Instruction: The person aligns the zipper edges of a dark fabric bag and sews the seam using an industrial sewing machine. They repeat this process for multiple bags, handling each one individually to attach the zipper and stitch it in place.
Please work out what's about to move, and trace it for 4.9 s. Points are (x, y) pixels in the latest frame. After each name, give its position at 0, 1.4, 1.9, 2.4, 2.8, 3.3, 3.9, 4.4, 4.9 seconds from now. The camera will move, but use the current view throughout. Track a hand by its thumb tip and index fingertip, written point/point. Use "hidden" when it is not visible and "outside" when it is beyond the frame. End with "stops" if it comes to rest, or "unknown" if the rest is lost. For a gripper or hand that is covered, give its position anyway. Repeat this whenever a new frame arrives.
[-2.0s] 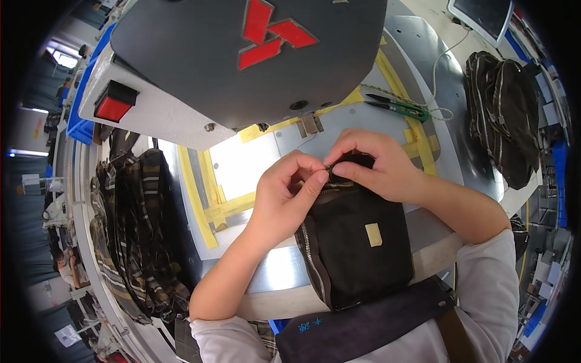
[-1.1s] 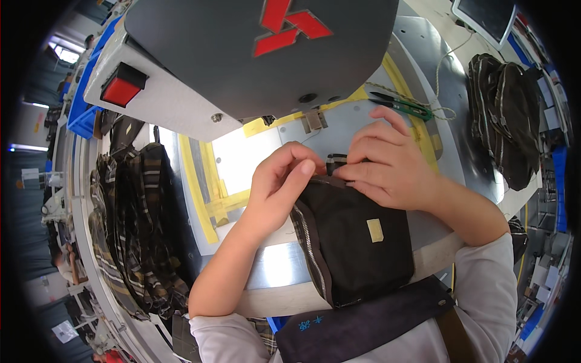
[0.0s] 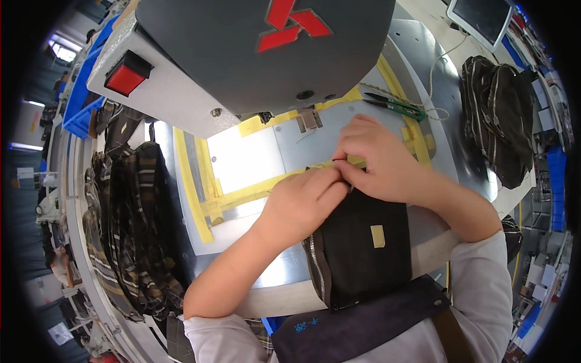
dark zippered fabric bag: (360, 240) (359, 234) (359, 234) (352, 239) (348, 235) (351, 233) (352, 235) stops
left hand: (332, 191)/(338, 188) (324, 200)/(330, 191) (331, 205)/(341, 195) (329, 189)/(325, 181) (326, 177)/(318, 170) (326, 174)/(323, 167) (326, 173)/(324, 167) (326, 183)/(325, 173) (329, 185)/(328, 173)
right hand: (340, 168)/(344, 164) (348, 187)/(350, 179) (350, 188)/(355, 181) (350, 190)/(347, 182) (343, 180)/(344, 167) (344, 167)/(340, 157) (347, 172)/(351, 162) (349, 186)/(344, 174) (347, 189)/(348, 179)

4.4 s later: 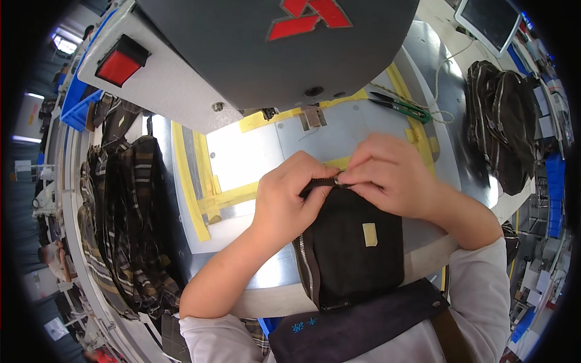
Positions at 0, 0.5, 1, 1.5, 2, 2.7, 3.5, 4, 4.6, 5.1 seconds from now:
dark zippered fabric bag: (352, 241) (351, 241) (348, 236) (347, 236) (347, 236) (343, 216) (348, 200) (348, 202) (349, 202) (355, 201)
left hand: (328, 183)/(327, 173) (331, 186)/(330, 173) (339, 191)/(324, 186) (333, 187)/(318, 182) (328, 187)/(320, 183) (300, 140)/(294, 140) (292, 138)/(305, 127) (292, 141)/(306, 128) (291, 147)/(308, 130) (322, 156)/(321, 123)
right hand: (351, 187)/(347, 174) (350, 190)/(351, 180) (346, 177)/(348, 169) (343, 178)/(345, 167) (342, 179)/(344, 168) (325, 135)/(333, 129) (323, 114)/(327, 111) (324, 117)/(327, 115) (326, 110)/(329, 104) (319, 114)/(323, 107)

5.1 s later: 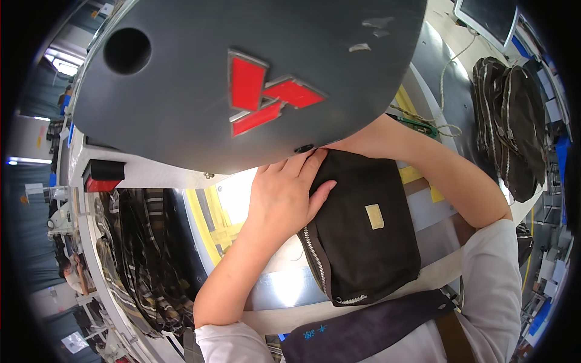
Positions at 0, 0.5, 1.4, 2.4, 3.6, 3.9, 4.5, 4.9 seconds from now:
left hand: (326, 182)/(323, 150) (328, 185)/(322, 148) (314, 188)/(314, 158) (311, 192)/(310, 159) (318, 188)/(312, 155) (316, 180)/(309, 147) (316, 176)/(309, 147) (318, 187)/(311, 158)
right hand: (321, 139)/(324, 130) (342, 144)/(336, 139) (341, 160)/(332, 143) (342, 165)/(338, 152) (347, 162)/(337, 146) (344, 152)/(334, 134) (344, 150)/(331, 129) (346, 166)/(335, 144)

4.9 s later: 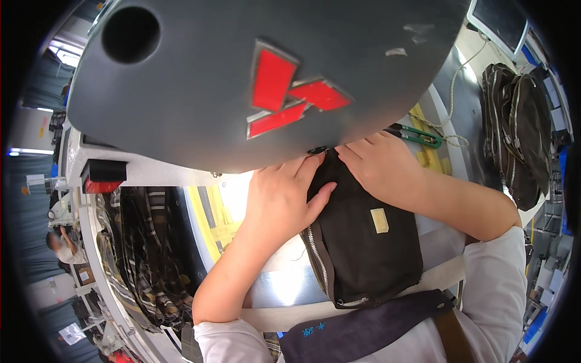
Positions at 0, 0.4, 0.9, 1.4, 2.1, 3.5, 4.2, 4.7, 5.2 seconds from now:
dark zippered fabric bag: (363, 231) (364, 231) (363, 228) (362, 221) (378, 226) (371, 265) (364, 277) (366, 277) (364, 272)
green thread snips: (415, 135) (415, 135) (415, 135) (415, 135) (415, 135) (354, 165) (379, 136) stops
left hand: (324, 187)/(318, 157) (325, 188)/(319, 157) (324, 185)/(317, 155) (323, 175)/(315, 147) (338, 175)/(333, 146) (340, 229)/(332, 228) (335, 224)/(335, 218) (330, 234)/(331, 231) (345, 227)/(333, 218)
right hand: (353, 166)/(343, 144) (354, 166)/(345, 146) (354, 165)/(345, 146) (354, 153)/(346, 139) (364, 153)/(357, 140) (356, 179)/(366, 166) (363, 230)/(362, 225) (366, 246)/(370, 251) (353, 224)/(360, 212)

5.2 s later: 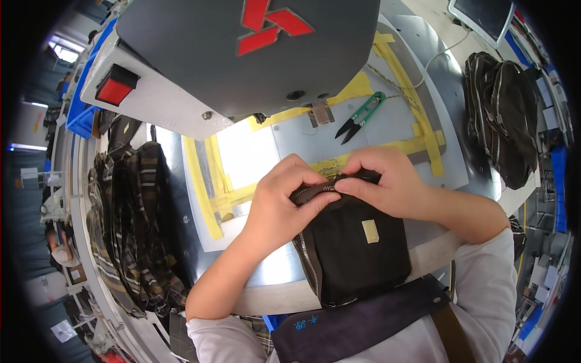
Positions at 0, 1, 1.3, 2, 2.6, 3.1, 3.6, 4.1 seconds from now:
dark zippered fabric bag: (352, 240) (348, 238) (346, 239) (343, 210) (515, 109) (514, 117) stops
green thread snips: (361, 116) (361, 116) (361, 116) (361, 116) (361, 116) (361, 116) (427, 106) (437, 117)
dark zippered fabric bag: hidden hidden hidden hidden hidden (105, 248) (103, 252) (107, 282)
left hand: (331, 196)/(319, 186) (322, 184)/(317, 186) (324, 184)/(316, 188) (299, 166)/(291, 167) (324, 184)/(329, 169) (341, 194)/(344, 180) (109, 253)/(104, 249) (89, 330)/(89, 314)
right hand: (338, 189)/(346, 180) (338, 178)/(343, 176) (338, 182)/(342, 180) (365, 182)/(345, 156) (530, 105)/(530, 102) (403, 137)/(388, 126) (434, 116)/(426, 98) (372, 206)/(346, 165)

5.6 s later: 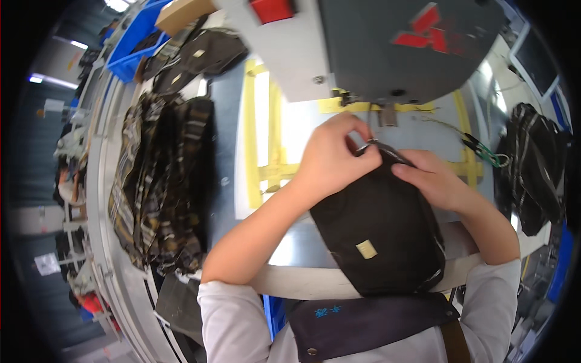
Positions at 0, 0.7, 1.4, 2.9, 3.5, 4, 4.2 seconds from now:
dark zippered fabric bag: (381, 222) (371, 216) (367, 221) stops
left hand: (371, 149)/(361, 142) (366, 154)/(364, 141) (365, 159)/(375, 150) (372, 163)/(378, 160) (371, 169)/(378, 164) (376, 166)/(379, 165) (371, 163)/(376, 159)
right hand: (396, 168)/(384, 167) (389, 153)/(391, 144) (389, 159)/(387, 153) (387, 170)/(388, 164) (387, 170)/(387, 165) (389, 153)/(391, 152) (389, 153)/(390, 152)

